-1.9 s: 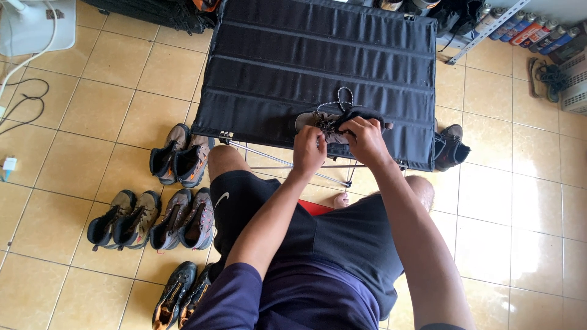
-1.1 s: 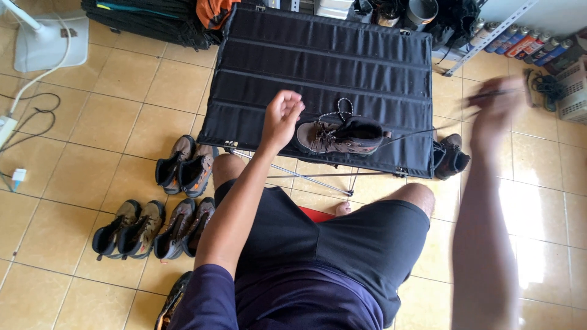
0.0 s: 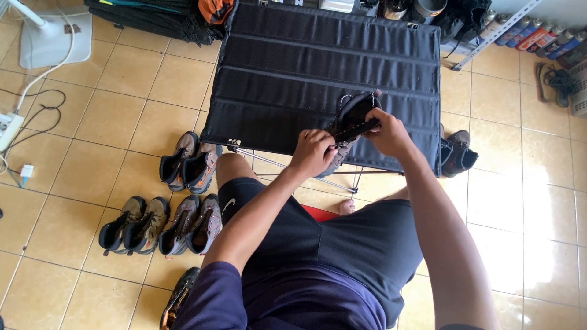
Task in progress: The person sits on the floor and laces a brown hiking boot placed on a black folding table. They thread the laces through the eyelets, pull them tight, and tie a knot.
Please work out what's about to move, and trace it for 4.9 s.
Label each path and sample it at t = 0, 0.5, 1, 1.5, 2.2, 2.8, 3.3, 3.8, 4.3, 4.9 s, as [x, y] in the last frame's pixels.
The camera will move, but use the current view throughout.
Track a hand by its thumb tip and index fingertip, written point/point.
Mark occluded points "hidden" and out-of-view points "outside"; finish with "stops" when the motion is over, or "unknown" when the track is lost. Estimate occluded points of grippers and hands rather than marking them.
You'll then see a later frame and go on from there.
black-and-white speckled shoelace: [353, 131] [336, 131] [385, 130] [384, 145] [366, 135] [368, 133] [355, 140] [368, 137] [348, 141] [351, 141]
left hand: [334, 151]/[331, 148] [327, 127]/[326, 125] [300, 96]/[300, 94] [335, 133]/[334, 137] [342, 145]/[344, 140] [346, 151]/[340, 144] [323, 147]/[322, 149] [347, 145]/[341, 145] [307, 146]/[305, 136] [317, 144]/[316, 144]
right hand: [362, 136]/[363, 121] [341, 146]/[339, 120] [457, 108]/[439, 105] [471, 144]/[466, 135] [352, 143]/[355, 142] [359, 140]/[358, 142] [371, 142]/[369, 143] [361, 154]/[359, 155] [368, 151]/[364, 150] [380, 150]/[378, 152]

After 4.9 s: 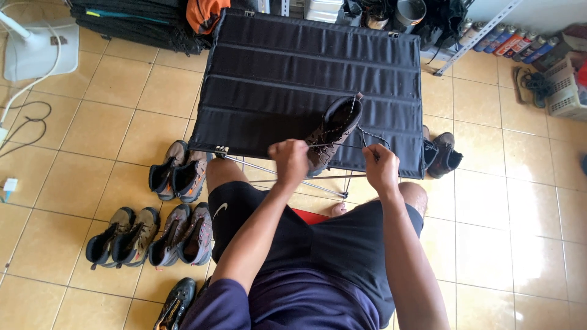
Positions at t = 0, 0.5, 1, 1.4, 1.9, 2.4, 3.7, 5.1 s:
black-and-white speckled shoelace: [338, 144] [345, 141] [331, 144] [341, 140] [333, 140] [336, 136] [325, 146] [310, 115]
left hand: [305, 148]/[304, 148] [325, 148]/[324, 138] [285, 148]/[286, 152] [320, 150]/[321, 138] [315, 159]/[313, 162] [328, 152]/[324, 153] [299, 143]/[301, 143] [319, 126]/[325, 135]
right hand: [366, 151]/[364, 154] [360, 151]/[357, 154] [367, 149]/[366, 150] [348, 149]/[347, 149] [342, 147]/[341, 145] [342, 142]/[340, 144] [306, 176]/[310, 142] [335, 112]/[324, 95]

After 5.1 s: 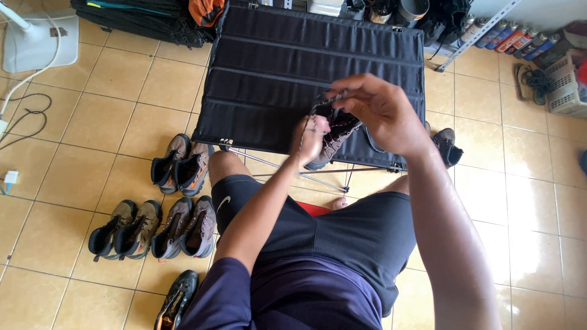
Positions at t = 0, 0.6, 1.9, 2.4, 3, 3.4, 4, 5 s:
brown hiking boot: [336, 134] [334, 130] [321, 125] [330, 128] [331, 124] [327, 125] [333, 123] [338, 126]
black-and-white speckled shoelace: [316, 108] [292, 104] [318, 132] [330, 134] [334, 128] [334, 120] [333, 90] [281, 134]
left hand: [324, 120]/[329, 129] [264, 75]/[257, 70] [308, 120]/[305, 125] [323, 118]/[316, 118] [330, 120]/[316, 126] [327, 103]/[318, 103] [309, 52]/[313, 50] [335, 122]/[332, 128]
right hand: [345, 103]/[334, 86] [327, 142]/[327, 134] [333, 137]/[333, 134] [353, 136]/[350, 132] [343, 135]/[343, 134] [341, 135]/[343, 135] [360, 131]/[357, 132] [346, 139]/[348, 139]

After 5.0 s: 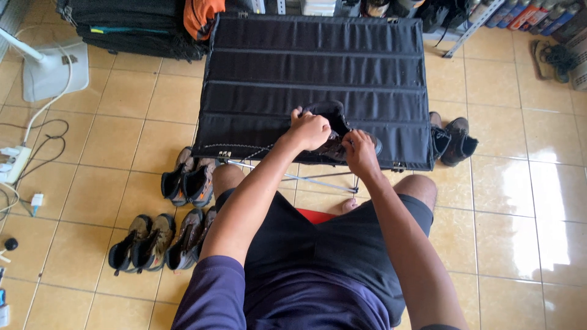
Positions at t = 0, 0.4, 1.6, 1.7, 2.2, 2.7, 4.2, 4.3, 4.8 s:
black-and-white speckled shoelace: [275, 145] [277, 147] [329, 148] [329, 150] [333, 152] [331, 150] [337, 146] [338, 146] [344, 144]
left hand: [328, 129]/[326, 134] [333, 125]/[326, 131] [326, 150]/[321, 153] [321, 156]/[320, 158] [327, 170]/[326, 170] [314, 166]/[314, 168] [338, 151]/[338, 152] [337, 147]/[338, 150] [335, 148]/[333, 144]
right hand: [342, 144]/[344, 144] [341, 148]/[344, 146] [343, 148]/[345, 146] [350, 145]/[351, 146] [352, 149]/[349, 139] [380, 135]/[375, 134] [347, 145]/[349, 146] [349, 145]/[349, 147] [356, 145]/[355, 138]

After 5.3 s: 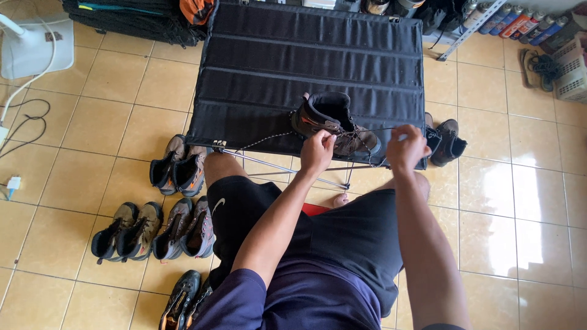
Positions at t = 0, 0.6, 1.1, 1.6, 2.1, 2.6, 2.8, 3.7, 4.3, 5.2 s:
black-and-white speckled shoelace: [353, 134] [341, 134] [352, 133] [345, 133] [349, 135] [367, 139] [365, 135] [340, 141] [317, 81] [280, 106]
left hand: [334, 137]/[332, 140] [335, 139]/[332, 140] [338, 135]/[337, 136] [338, 135]/[341, 131] [337, 137]/[342, 131] [338, 128]/[343, 122] [335, 106]/[332, 89] [335, 157]/[336, 163] [282, 3]/[266, 9] [350, 134]/[347, 131]
right hand: [394, 132]/[395, 133] [348, 136]/[352, 135] [373, 143]/[378, 137] [349, 137]/[352, 137] [355, 142]/[359, 144] [394, 129]/[397, 124] [373, 136]/[375, 131] [327, 188]/[322, 174] [357, 175]/[355, 168] [355, 132]/[355, 132]

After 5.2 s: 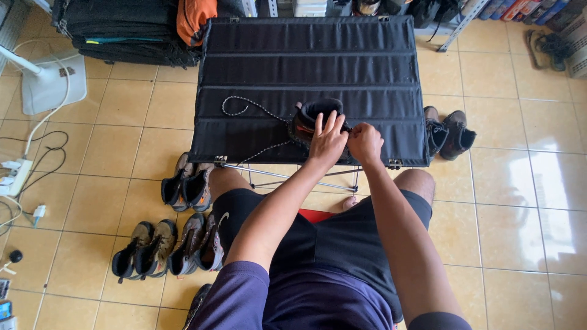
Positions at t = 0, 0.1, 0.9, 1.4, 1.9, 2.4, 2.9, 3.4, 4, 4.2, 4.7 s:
black-and-white speckled shoelace: [275, 116] [275, 117] [349, 136] [346, 132] [352, 133] [356, 138] [346, 136] [360, 131] [362, 132] [355, 134] [350, 134]
right hand: [351, 135]/[352, 135] [354, 135]/[354, 137] [360, 135]/[362, 137] [351, 134]/[352, 132] [366, 134]/[364, 123] [397, 139]/[394, 137] [349, 135]/[351, 132] [379, 127]/[374, 122] [396, 136]/[393, 137] [361, 131]/[359, 124] [361, 136]/[361, 136]

